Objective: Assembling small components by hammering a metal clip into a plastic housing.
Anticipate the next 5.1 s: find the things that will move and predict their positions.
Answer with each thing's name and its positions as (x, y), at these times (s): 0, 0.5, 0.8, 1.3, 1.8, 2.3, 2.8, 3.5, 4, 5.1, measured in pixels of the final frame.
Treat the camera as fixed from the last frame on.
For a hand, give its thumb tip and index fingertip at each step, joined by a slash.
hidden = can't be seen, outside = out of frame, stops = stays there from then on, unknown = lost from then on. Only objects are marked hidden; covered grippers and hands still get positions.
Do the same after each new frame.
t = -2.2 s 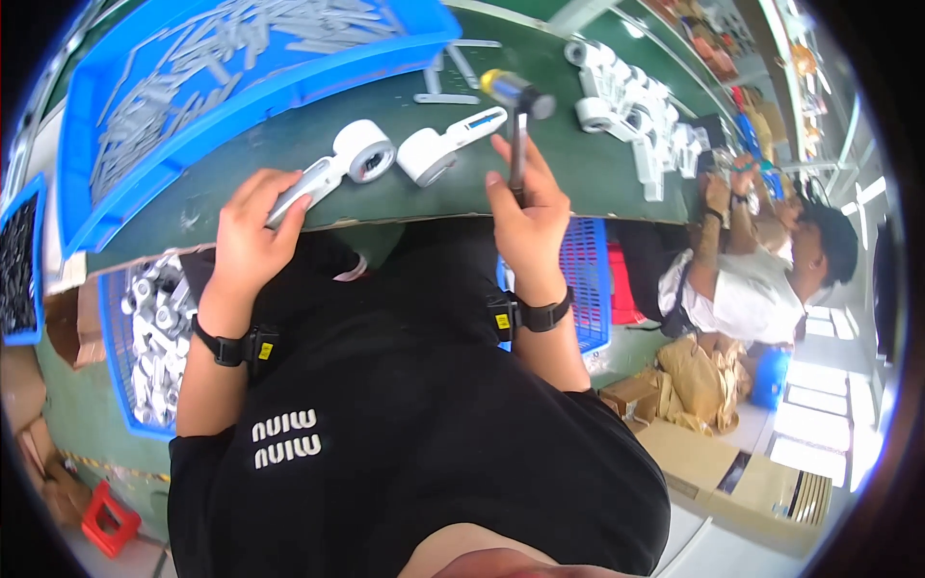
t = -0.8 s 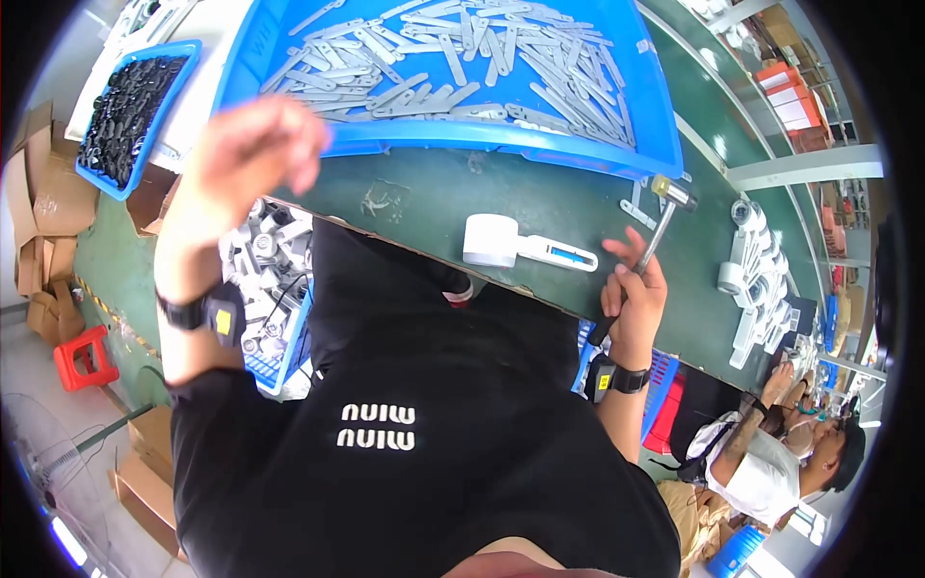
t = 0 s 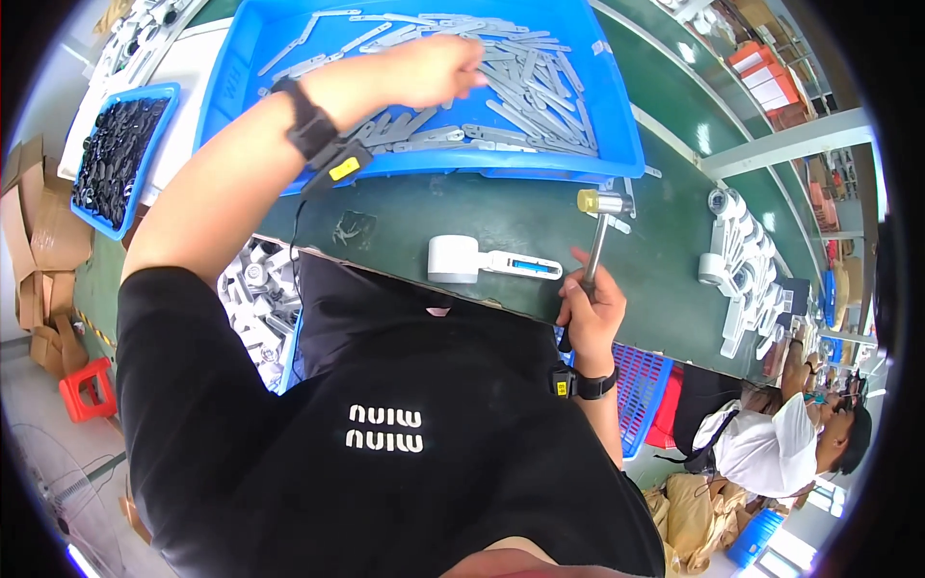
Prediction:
mallet with yellow and black head: (596, 251) (589, 245) (589, 243) (607, 231) (606, 234) (594, 231) (592, 231) (575, 235) (596, 253) (613, 294)
white plastic fan housing: (487, 262) (487, 262) (487, 262) (489, 261) (491, 261) (503, 264) (504, 263) (530, 264) (529, 263) (494, 249)
flat grey insert strip: hidden hidden hidden (562, 267) (528, 258) (531, 259) (530, 260) (538, 259) (539, 261) (541, 287)
left hand: (475, 75)/(449, 76) (478, 134)/(487, 115) (478, 109)/(482, 93) (513, 271)/(529, 261) (501, 266)/(496, 232) (501, 269)/(500, 252) (500, 267)/(494, 257) (515, 268)/(520, 254) (515, 262)/(516, 254) (508, 271)/(527, 266)
right hand: (570, 282)/(573, 249) (565, 282)/(566, 249) (564, 281)/(565, 250) (581, 262)/(562, 248) (572, 257)/(567, 256) (564, 259)/(560, 258) (560, 259)/(558, 256) (552, 261)/(552, 259) (572, 287)/(577, 263) (589, 327)/(615, 293)

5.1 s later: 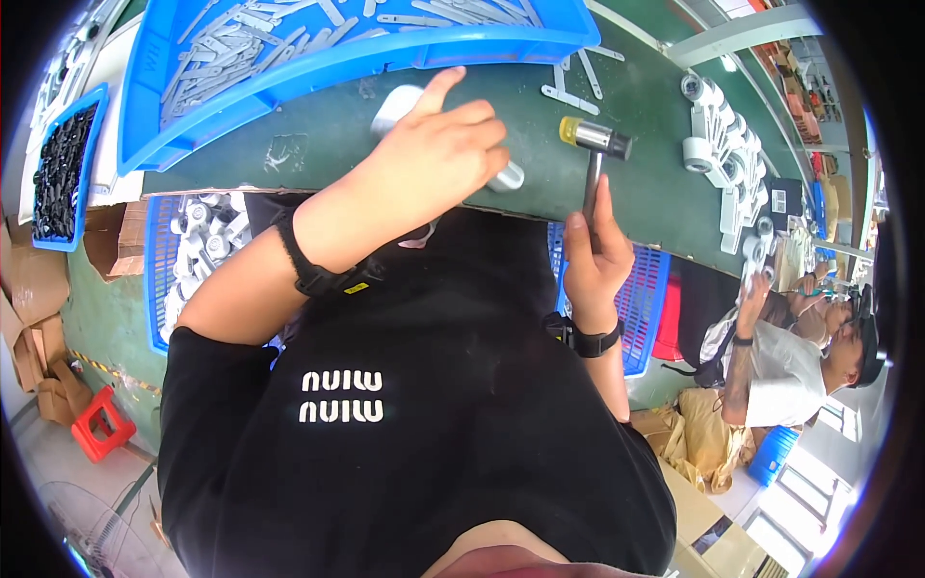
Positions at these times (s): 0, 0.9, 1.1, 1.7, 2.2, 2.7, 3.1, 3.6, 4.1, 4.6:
mallet with yellow and black head: (593, 176) (537, 140) (524, 136) (545, 162) (493, 147) (451, 157) (513, 149) (582, 132) (602, 150) (588, 170)
white plastic fan housing: (441, 137) (480, 113) (478, 115) (477, 117) (478, 114) (485, 115) (476, 116) (438, 108) (436, 133) (436, 133)
flat grey insert strip: (506, 173) (461, 117) (459, 118) (443, 129) (432, 132) (453, 126) (439, 129) hidden hidden hidden
left hand: (464, 161)/(485, 153) (439, 143)/(445, 127) (440, 142)/(447, 126) (446, 143)/(434, 108) (447, 145)/(430, 104) (439, 145)/(430, 92) (447, 148)/(435, 101) (444, 111)/(439, 77) (478, 45)/(470, 37) outside
right hand: (572, 218)/(594, 175) (552, 196)/(551, 148) (560, 187)/(571, 138) (545, 204)/(542, 153) (526, 194)/(512, 144) (496, 206)/(486, 158) (541, 199)/(531, 154) (577, 179)/(584, 137) (581, 185)/(589, 145) (566, 197)/(572, 165)

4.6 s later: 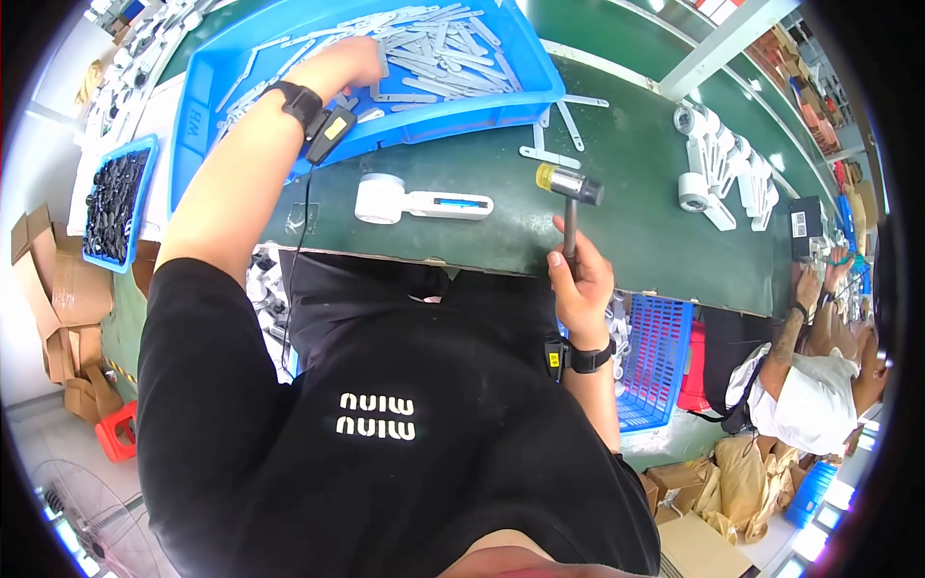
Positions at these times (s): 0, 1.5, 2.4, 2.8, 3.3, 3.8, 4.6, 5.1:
mallet with yellow and black head: (571, 224) (508, 163) (500, 163) (532, 173) (550, 229) (554, 230) (555, 214) (542, 194)
white plastic fan housing: (415, 202) (421, 204) (458, 200) (455, 204) (457, 203) (451, 204) (482, 189) (480, 188)
left hand: (385, 77)/(362, 76) (438, 213)/(430, 189) (452, 214)/(452, 199) (448, 211)/(448, 201) (449, 209)/(446, 203) (446, 203)/(454, 189) (450, 210)/(449, 196) (451, 207)/(449, 198)
right hand: (551, 252)/(555, 220) (486, 197)/(492, 203) (479, 196)/(494, 198) (505, 207)/(511, 199) (553, 267)/(553, 226) (542, 265)/(545, 228) (544, 252)/(546, 212) (548, 246)/(555, 203)

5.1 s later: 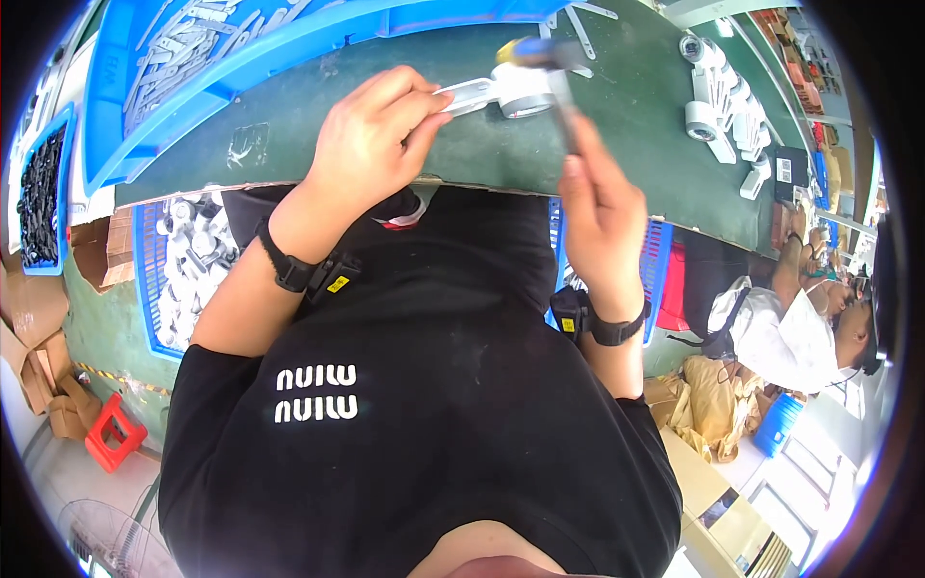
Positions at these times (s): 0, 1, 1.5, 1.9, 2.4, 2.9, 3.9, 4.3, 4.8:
mallet with yellow and black head: (564, 104) (611, 131) (520, 125) (602, 141) (566, 164) (556, 163) (708, 146) (693, 149) (538, 127)
white plastic fan housing: (487, 92) (489, 94) (479, 97) (491, 96) (488, 98) (493, 93) (268, 244) (184, 273) hidden
white plastic fan housing: (710, 131) (710, 131) (710, 131) (710, 131) (710, 131) (710, 131) (702, 130) (691, 123) (501, 100)
flat grey insert strip: (462, 95) (447, 102) (434, 107) (452, 106) (444, 105) (463, 100) hidden hidden hidden
left hand: (446, 115)/(446, 103) (445, 119)/(433, 84) (441, 119)/(431, 63) (444, 122)/(442, 94) (442, 121)/(433, 85) (449, 121)/(450, 94) (211, 216)/(228, 195) (186, 283)/(191, 278) (215, 246)/(214, 239)
right hand: (570, 165)/(579, 116) (561, 166)/(567, 113) (540, 170)/(539, 124) (583, 179)/(600, 130) (557, 195)/(570, 148) (557, 189)/(565, 143) (699, 164)/(700, 150) (687, 163)/(684, 148) (542, 167)/(536, 132)

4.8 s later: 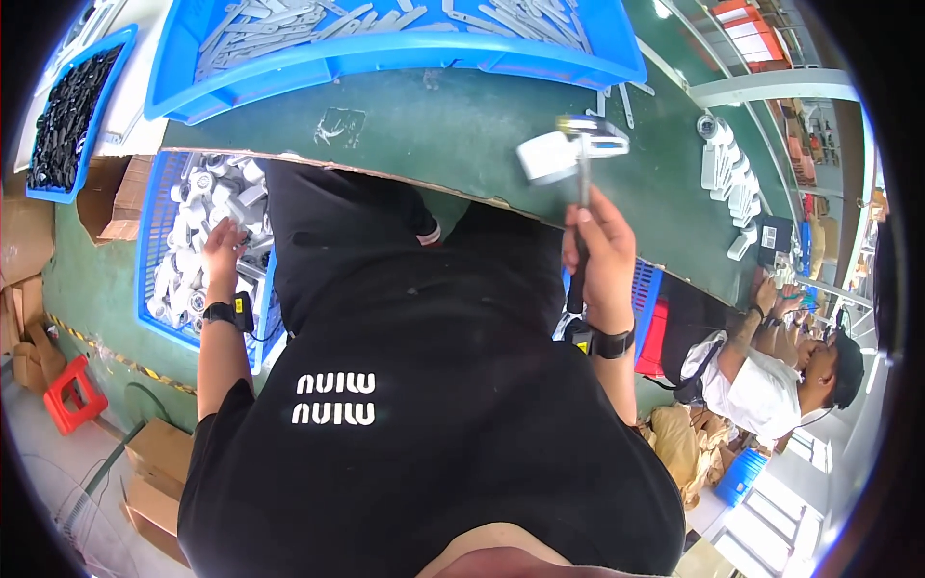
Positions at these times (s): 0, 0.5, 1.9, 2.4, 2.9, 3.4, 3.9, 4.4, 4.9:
mallet with yellow and black head: (584, 176) (587, 132) (631, 168) (622, 146) (610, 142) (597, 135) (584, 136) (574, 133) (663, 194)
white plastic fan housing: (571, 150) (504, 139) (504, 139) (509, 136) (505, 140) (496, 145) (513, 155) (531, 160) (534, 159)
flat grey insert strip: hidden hidden (550, 32) (538, 155) (537, 150) (533, 155) (535, 154) (543, 157) (550, 160)
left hand: (229, 227)/(228, 219) (422, 184)/(425, 134) (499, 6)/(517, 10) (510, 131)/(527, 131) (528, 145)/(549, 112) (512, 157)/(513, 136) (513, 153)/(510, 141) (520, 163)/(526, 149) (519, 157)/(519, 151)
right hand: (583, 210)/(579, 180) (570, 172)/(572, 153) (603, 189)/(602, 188) (580, 169)/(577, 142) (570, 164)/(564, 168) (562, 165)/(557, 171) (557, 163)/(557, 167) (558, 162)/(560, 163) (635, 220)/(648, 178)

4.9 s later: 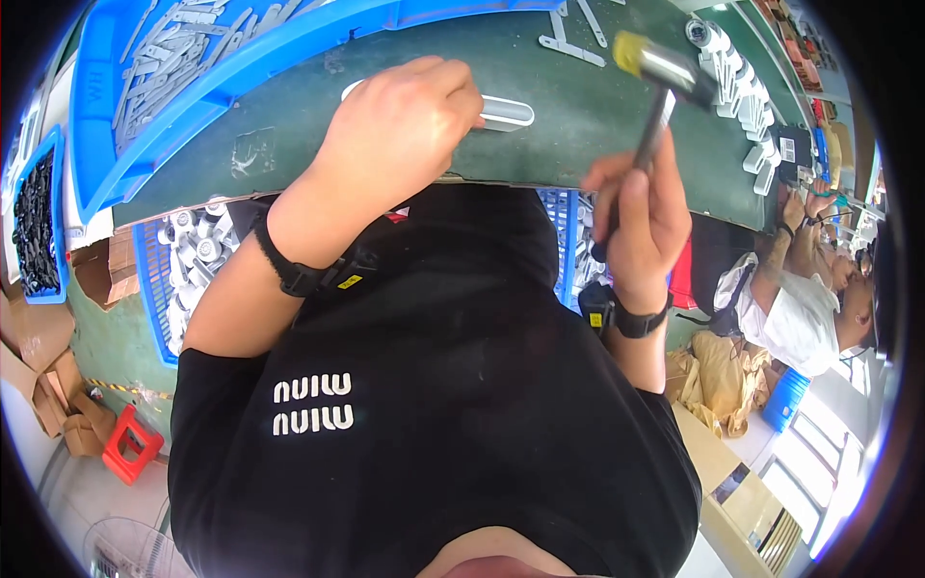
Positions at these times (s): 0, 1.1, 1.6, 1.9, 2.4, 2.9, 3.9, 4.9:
mallet with yellow and black head: (655, 126) (614, 162) (598, 132) (581, 137) (537, 111) (598, 113) (591, 118) (571, 98)
white plastic fan housing: (481, 114) (480, 113) (481, 124) (494, 82) (480, 87) (492, 84) (490, 89) (413, 63)
flat grey insert strip: (500, 110) (500, 110) (504, 125) (467, 85) (454, 88) (459, 89) (449, 98) hidden
left hand: (461, 117)/(457, 110) (467, 112)/(459, 106) (455, 123)/(486, 106) (420, 116)/(453, 98) (426, 108)/(435, 89) (432, 106)/(435, 90) (437, 115)/(431, 92) (452, 87)/(448, 1)
right hand: (623, 165)/(631, 108) (580, 202)/(582, 151) (590, 179)/(599, 132) (580, 179)/(584, 131) (563, 158)/(563, 105) (578, 164)/(580, 104) (582, 177)/(580, 117) (572, 150)/(567, 102)

